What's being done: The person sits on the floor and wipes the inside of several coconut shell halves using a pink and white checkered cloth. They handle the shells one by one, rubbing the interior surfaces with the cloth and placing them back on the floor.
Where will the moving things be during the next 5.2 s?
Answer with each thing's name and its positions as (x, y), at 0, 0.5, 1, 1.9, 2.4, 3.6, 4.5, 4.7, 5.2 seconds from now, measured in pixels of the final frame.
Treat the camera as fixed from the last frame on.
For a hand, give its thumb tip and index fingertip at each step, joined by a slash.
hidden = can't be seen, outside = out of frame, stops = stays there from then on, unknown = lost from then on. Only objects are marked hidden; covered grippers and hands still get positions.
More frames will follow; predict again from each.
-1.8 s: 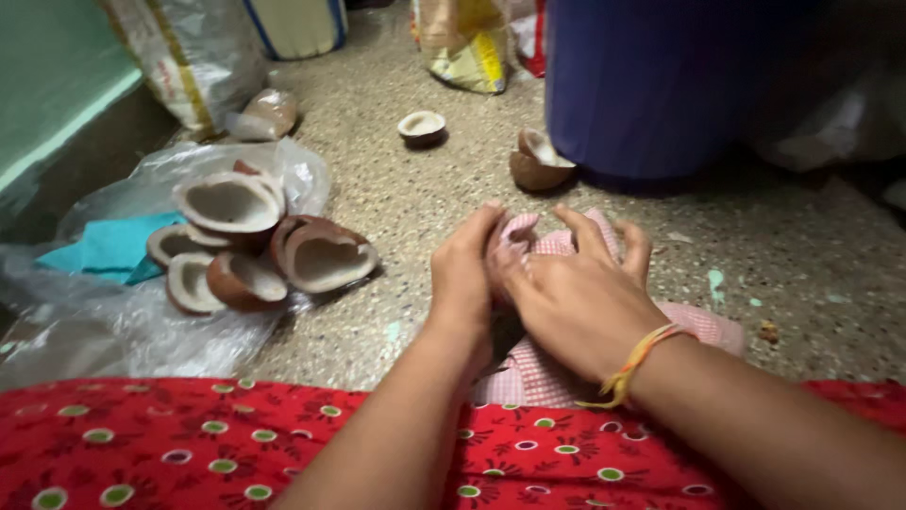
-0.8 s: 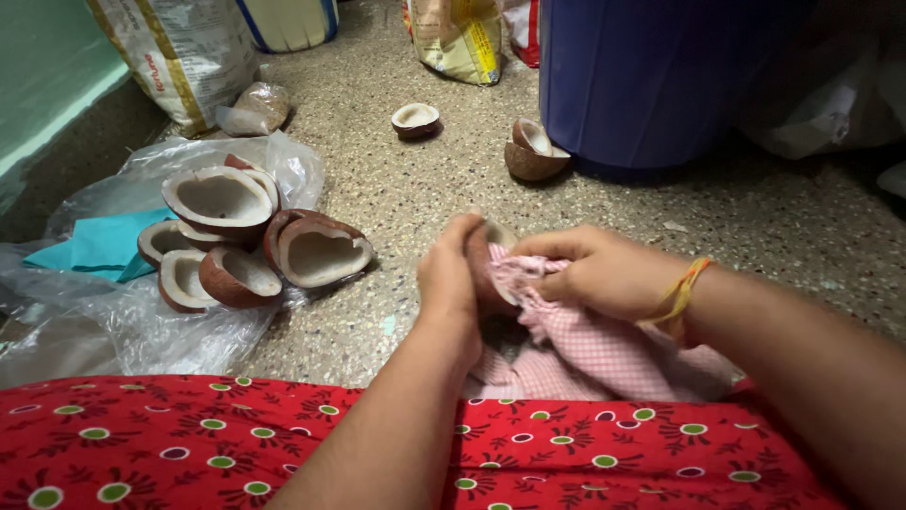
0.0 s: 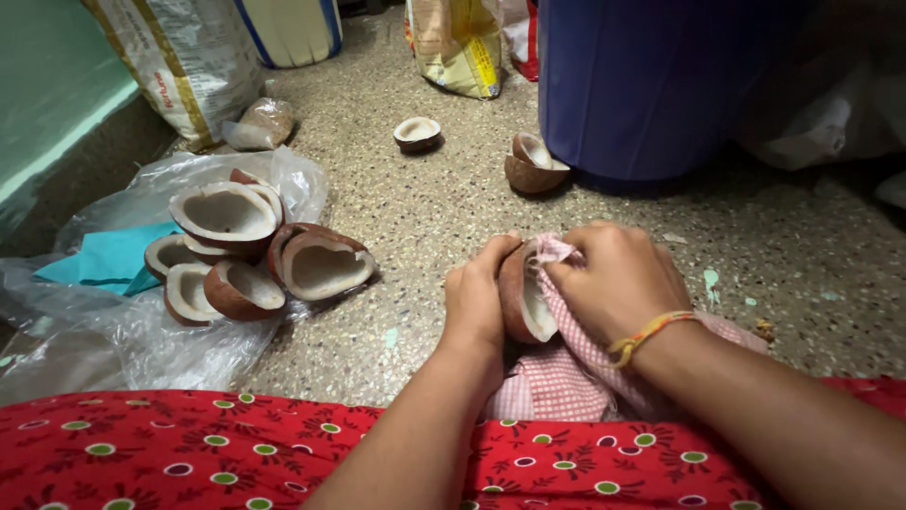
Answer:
pink and white checkered cloth: (573, 354) (583, 359) (590, 312) (589, 310) (590, 295) (596, 320) (591, 309) (580, 309) (571, 359)
oval brown coconut half: (527, 293) (509, 289) (486, 265) (468, 270) (494, 265) (506, 262) (494, 281) (514, 287) (502, 309)
left hand: (509, 233)/(535, 246) (487, 231)/(503, 233) (443, 223)/(480, 219) (483, 251)/(461, 203) (444, 208)/(512, 228) (421, 201)/(509, 217) (455, 237)/(499, 237) (478, 241)/(523, 236) (464, 232)/(521, 243)
right hand: (551, 260)/(560, 246) (550, 294)/(554, 298) (605, 191)/(584, 200) (603, 199)/(593, 211) (628, 162)/(614, 189) (616, 201)/(586, 229) (602, 209)/(624, 187) (567, 223)/(580, 206) (504, 303)/(489, 291)

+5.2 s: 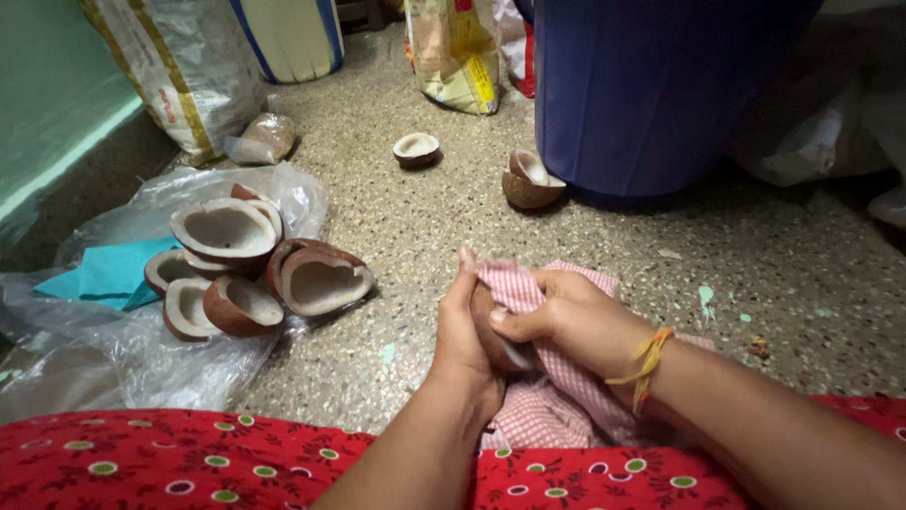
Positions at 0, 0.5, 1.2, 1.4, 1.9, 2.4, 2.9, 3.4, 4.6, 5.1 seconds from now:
pink and white checkered cloth: (566, 380) (568, 332) (554, 396) (562, 390) (559, 381) (557, 399) (547, 394) (544, 353) (577, 367) (557, 374)
oval brown coconut half: (498, 329) (503, 319) (478, 312) (494, 301) (489, 312) (487, 301) (476, 310) (478, 308) (505, 292) (501, 304)
left hand: (460, 252)/(517, 262) (433, 271)/(517, 270) (417, 272)/(500, 265) (439, 252)/(507, 284) (485, 262)/(518, 273) (467, 252)/(521, 266) (468, 267)/(503, 266) (466, 265)/(498, 266) (450, 271)/(490, 266) (443, 259)/(515, 268)
right hand: (500, 323)/(485, 311) (553, 231)/(560, 221) (485, 348)/(497, 314) (484, 315)/(484, 309) (494, 330)/(480, 326) (490, 342)/(513, 275) (505, 360)/(565, 330) (520, 279)/(492, 284) (546, 268)/(527, 267) (516, 272)/(515, 268)

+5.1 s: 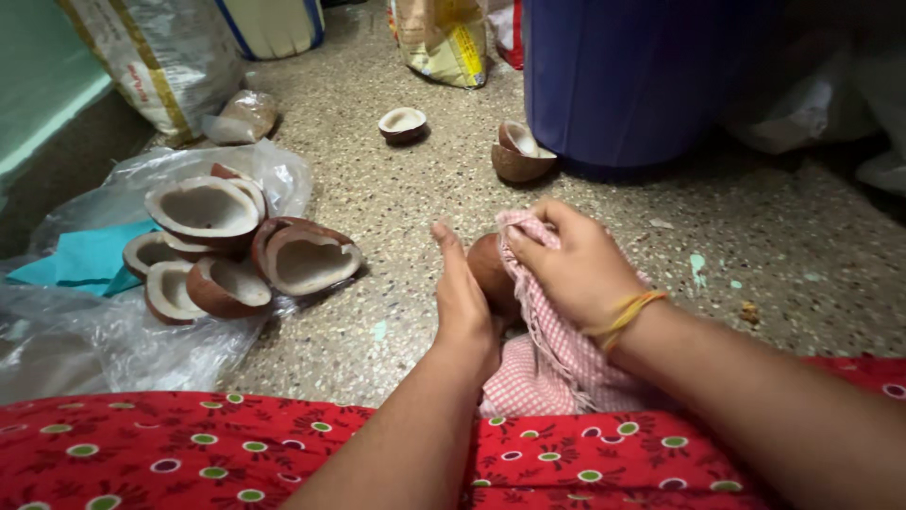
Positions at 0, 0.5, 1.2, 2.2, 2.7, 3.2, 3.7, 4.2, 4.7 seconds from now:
pink and white checkered cloth: (552, 340) (567, 335) (551, 349) (577, 340) (581, 343) (573, 347) (555, 349) (546, 330) (574, 341)
oval brown coconut half: (494, 272) (506, 280) (478, 269) (483, 275) (498, 275) (489, 274) (474, 273) (474, 275) (492, 275)
left hand: (434, 227)/(508, 236) (486, 226)/(515, 236) (459, 231)/(497, 235) (457, 229)/(508, 231) (457, 233)/(499, 237) (459, 230)/(496, 235) (461, 233)/(496, 234) (443, 227)/(495, 219) (460, 234)/(502, 232)
right hand: (509, 238)/(508, 234) (541, 240)/(563, 216) (488, 273)/(479, 273) (534, 285)/(513, 244) (533, 250)/(570, 232) (521, 283)/(519, 270) (496, 294)/(478, 275) (501, 268)/(490, 205) (521, 255)/(533, 237)

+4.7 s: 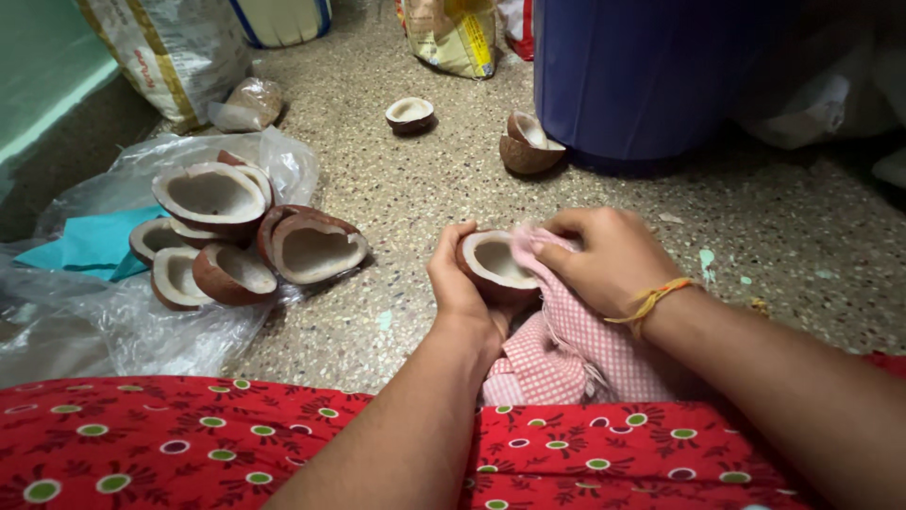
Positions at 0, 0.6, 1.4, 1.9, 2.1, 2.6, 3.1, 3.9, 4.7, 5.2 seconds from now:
pink and white checkered cloth: (580, 333) (569, 339) (576, 301) (585, 329) (559, 334) (571, 340) (562, 342) (564, 315) (557, 362) (565, 343)
oval brown coconut half: (498, 266) (492, 266) (497, 266) (502, 267) (487, 267) (495, 268) (480, 273) (481, 277) (494, 275) (487, 277)
left hand: (466, 224)/(508, 223) (474, 222)/(517, 222) (472, 223)/(500, 229) (462, 226)/(501, 225) (464, 224)/(503, 219) (484, 216)/(514, 226) (471, 233)/(497, 231) (472, 228)/(500, 224) (484, 231)/(506, 234) (472, 238)/(509, 237)
right hand: (528, 246)/(540, 228) (516, 254)/(510, 224) (573, 196)/(574, 184) (587, 232)/(566, 230) (511, 255)/(519, 220) (486, 271)/(495, 241) (484, 282)/(492, 250) (558, 274)/(533, 247) (517, 296)/(488, 273) (515, 296)/(479, 284)

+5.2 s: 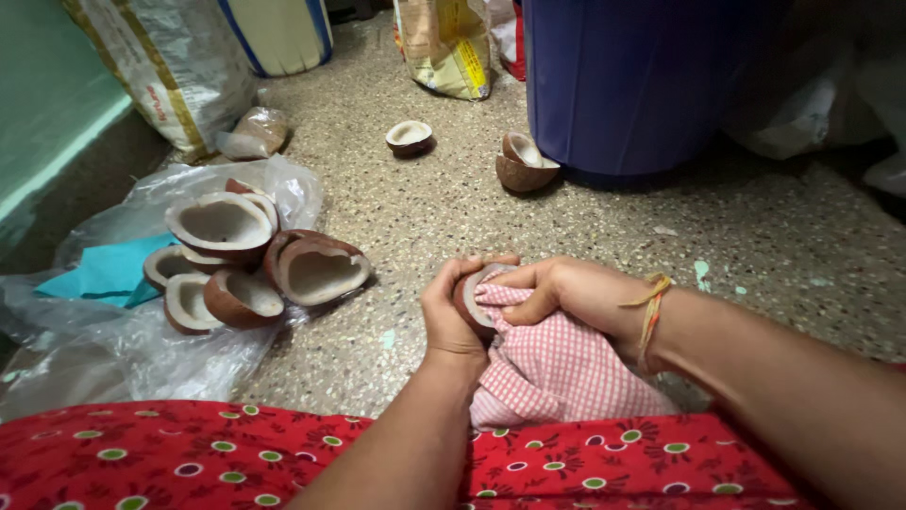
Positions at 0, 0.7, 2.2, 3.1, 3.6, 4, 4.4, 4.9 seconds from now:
pink and white checkered cloth: (559, 361) (552, 375) (559, 336) (561, 301) (557, 333) (560, 343) (564, 349) (563, 352)
oval brown coconut half: (484, 297) (496, 302) (481, 295) (465, 235) (508, 257) (521, 257) (508, 249) (355, 201)
left hand: (468, 260)/(504, 258) (474, 256)/(514, 258) (466, 252)/(498, 253) (438, 215)/(471, 217) (524, 272)/(518, 248) (534, 294)/(540, 243) (521, 275)/(503, 234) (354, 230)/(364, 201)
right hand: (509, 317)/(475, 306) (559, 325)/(483, 308) (563, 256)/(548, 263) (591, 199)/(568, 209) (545, 239)/(534, 225) (538, 215)/(534, 210) (536, 228)/(547, 263) (540, 249)/(541, 257)

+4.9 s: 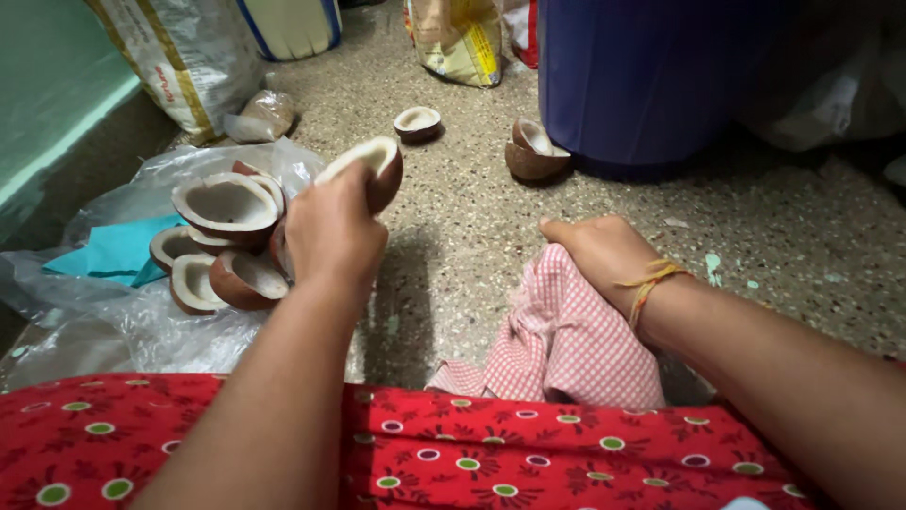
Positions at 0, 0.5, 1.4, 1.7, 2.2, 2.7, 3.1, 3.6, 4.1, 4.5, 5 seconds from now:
pink and white checkered cloth: (569, 337) (565, 337) (555, 337) (548, 351) (547, 353) (621, 355) (612, 378) (614, 374) (619, 351) (602, 328) (561, 367)
oval brown coconut half: (364, 173) (391, 196) (347, 198) stops
small round coconut half: (416, 125) (416, 125) (416, 125) (416, 125) (432, 128) (579, 186) (532, 287) (553, 275) (468, 234) (532, 297) (527, 305)
left hand: (361, 207)/(371, 178) (424, 252)/(396, 215) (442, 203)/(434, 187) (432, 180)/(422, 159) (440, 164)/(437, 136) (546, 174)/(551, 182) (563, 329)/(526, 266) (563, 284)/(558, 226) (418, 213)/(465, 205) (489, 250)/(534, 242) (505, 262)/(551, 255)
right hand: (549, 233)/(550, 241) (535, 229)/(543, 253) (529, 227)/(529, 261) (521, 239)/(521, 263) (522, 245)/(524, 274) (593, 242)/(596, 269) (622, 340)/(646, 300) (606, 328)/(604, 307) (618, 274)/(601, 270) (590, 241)/(586, 208) (561, 325)/(517, 309)

